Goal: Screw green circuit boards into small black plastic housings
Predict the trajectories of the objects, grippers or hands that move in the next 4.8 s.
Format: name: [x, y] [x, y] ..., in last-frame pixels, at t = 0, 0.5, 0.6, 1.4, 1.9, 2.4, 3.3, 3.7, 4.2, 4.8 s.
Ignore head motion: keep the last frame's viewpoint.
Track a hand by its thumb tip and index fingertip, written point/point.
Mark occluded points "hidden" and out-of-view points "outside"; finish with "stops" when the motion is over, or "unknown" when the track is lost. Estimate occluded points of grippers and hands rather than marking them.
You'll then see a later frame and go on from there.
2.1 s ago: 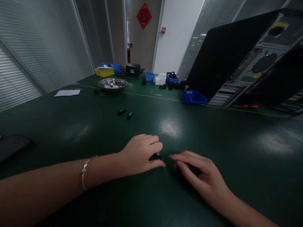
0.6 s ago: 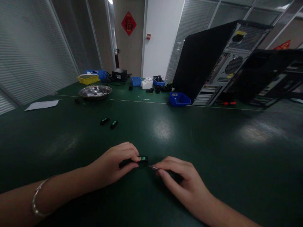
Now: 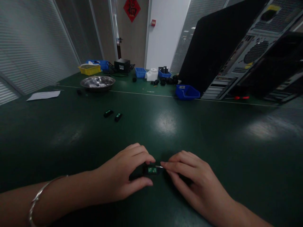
small screwdriver: [162, 167] [162, 170] [163, 170] [162, 171] [163, 171] [163, 169] [169, 163] [168, 164] [167, 163] [164, 166]
small black plastic housing: [151, 171] [151, 170] [151, 171] [152, 172] [152, 173] [153, 172] [152, 179] [149, 181] [152, 175] [154, 168]
green circuit board: [152, 170] [151, 170] [151, 171] [152, 173] [152, 173] [153, 171] [152, 178] [149, 178] [152, 173] [154, 166]
left hand: [149, 180]/[156, 168] [147, 174]/[151, 171] [148, 176]/[152, 172] [149, 176]/[150, 175] [150, 179]/[151, 176] [151, 180]/[152, 176] [139, 163]/[161, 174] [148, 187]/[155, 179] [145, 179]/[158, 177] [147, 174]/[155, 177]
right hand: [170, 171]/[157, 169] [169, 173]/[157, 173] [169, 173]/[157, 172] [169, 173]/[156, 172] [169, 173]/[157, 173] [170, 172]/[157, 169] [173, 168]/[162, 164] [172, 168]/[162, 165] [171, 167]/[160, 162] [172, 169]/[159, 167]

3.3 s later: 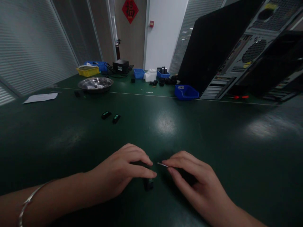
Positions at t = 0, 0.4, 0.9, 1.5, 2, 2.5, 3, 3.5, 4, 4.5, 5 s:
small screwdriver: [167, 166] [166, 167] [165, 166] [162, 169] [160, 168] [160, 169] [160, 170] [160, 170] [165, 168] stops
small black plastic housing: [149, 183] [147, 184] [149, 178] [152, 170] [152, 171] [151, 170] [153, 172] [154, 174] [146, 178] [148, 176] [148, 172]
green circuit board: [150, 181] [147, 182] [149, 176] [152, 169] [152, 170] [151, 168] [154, 171] [154, 170] [146, 176] [147, 173] [149, 170]
left hand: [136, 166]/[158, 177] [145, 191]/[152, 183] [142, 182]/[155, 180] [145, 177]/[152, 181] [142, 175]/[147, 180] [143, 171]/[150, 173] [145, 175]/[155, 176] [147, 174]/[154, 176] [129, 166]/[145, 178] [133, 175]/[150, 187] [143, 182]/[146, 184]
right hand: [171, 170]/[160, 166] [170, 170]/[159, 168] [169, 169]/[157, 165] [170, 171]/[156, 170] [170, 172]/[158, 173] [170, 173]/[157, 173] [170, 173]/[156, 172] [169, 176]/[155, 173] [171, 171]/[158, 168] stops

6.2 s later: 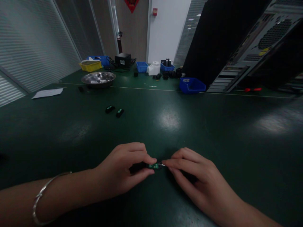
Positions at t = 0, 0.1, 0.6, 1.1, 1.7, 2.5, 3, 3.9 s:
small screwdriver: [164, 165] [164, 165] [163, 164] [164, 165] [170, 160] [167, 165] [166, 166] [171, 157]
green circuit board: [154, 166] [154, 165] [154, 164] [156, 165] [151, 167] [154, 162] [155, 164] [151, 161]
left hand: [151, 170]/[157, 167] [151, 170]/[157, 166] [153, 171]/[157, 166] [155, 173]/[158, 168] [142, 156]/[160, 164] [150, 166]/[156, 165] [151, 168]/[156, 168] [149, 168]/[157, 158]
right hand: [173, 168]/[159, 166] [173, 168]/[159, 166] [173, 167]/[159, 165] [174, 169]/[160, 167] [175, 164]/[163, 159] [174, 167]/[161, 167] [173, 168]/[161, 170] [176, 162]/[166, 161]

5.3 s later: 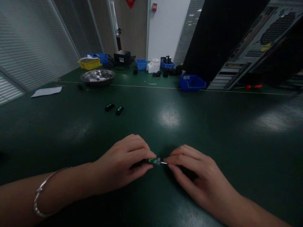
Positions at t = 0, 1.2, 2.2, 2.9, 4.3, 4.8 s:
small screwdriver: [167, 164] [170, 157] [168, 160] [167, 178] [168, 167] [170, 166]
small black plastic housing: [155, 163] [154, 164] [154, 164] [151, 169] [155, 176] [159, 171]
green circuit board: [153, 161] [119, 161] hidden hidden [155, 173] [159, 168]
left hand: [150, 164]/[158, 161] [130, 151]/[135, 150] [132, 157]/[140, 164] [143, 162]/[150, 163] [150, 176]/[154, 176] [159, 181]/[157, 185]
right hand: [172, 165]/[161, 167] [176, 161]/[168, 162] [173, 163]/[165, 163] [167, 183]/[152, 175] [173, 170]/[164, 172] [174, 169]/[165, 172]

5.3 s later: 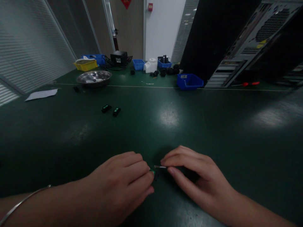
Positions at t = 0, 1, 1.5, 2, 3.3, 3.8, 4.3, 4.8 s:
small screwdriver: [165, 167] [203, 196] [197, 194] [191, 193] [172, 164] [157, 163] [157, 168] [166, 166]
small black plastic housing: [154, 177] [150, 180] [100, 101] hidden [90, 106] stops
green circuit board: [154, 173] [150, 180] [99, 99] hidden [90, 104] stops
small black plastic housing: [106, 108] [106, 108] [105, 108] [104, 108] [143, 163] [143, 162] [147, 168] [144, 167]
green circuit board: [106, 107] [106, 107] [104, 107] [103, 106] [143, 161] [143, 162] [147, 168] [144, 166]
left hand: [154, 187]/[151, 189] [148, 186]/[152, 174] [106, 107]/[106, 101] [106, 111]/[107, 104] [139, 165]/[147, 163] [140, 166]/[151, 163] [143, 174]/[158, 165] [144, 178]/[154, 160]
right hand: [170, 169]/[159, 172] [178, 205]/[178, 218] unknown

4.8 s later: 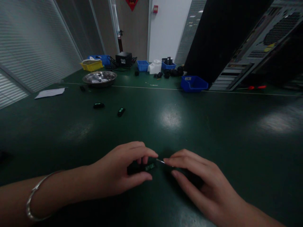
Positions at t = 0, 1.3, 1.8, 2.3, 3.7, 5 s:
small screwdriver: [171, 167] [165, 166] [164, 166] [172, 169] [178, 183] [177, 171]
small black plastic housing: [150, 167] [153, 163] [154, 163] [152, 165] [155, 176] [162, 191]
green circuit board: [150, 166] [153, 162] [153, 166] [155, 189] [155, 189] [165, 182]
left hand: [149, 178]/[159, 161] [145, 164]/[157, 161] [145, 163]/[158, 161] [145, 165]/[158, 163] [150, 177]/[163, 171] [150, 181]/[165, 176]
right hand: [176, 174]/[161, 168] [177, 173]/[162, 174] [176, 175]/[162, 174] [178, 177]/[162, 171] [171, 186]/[168, 192] [167, 181]/[165, 182]

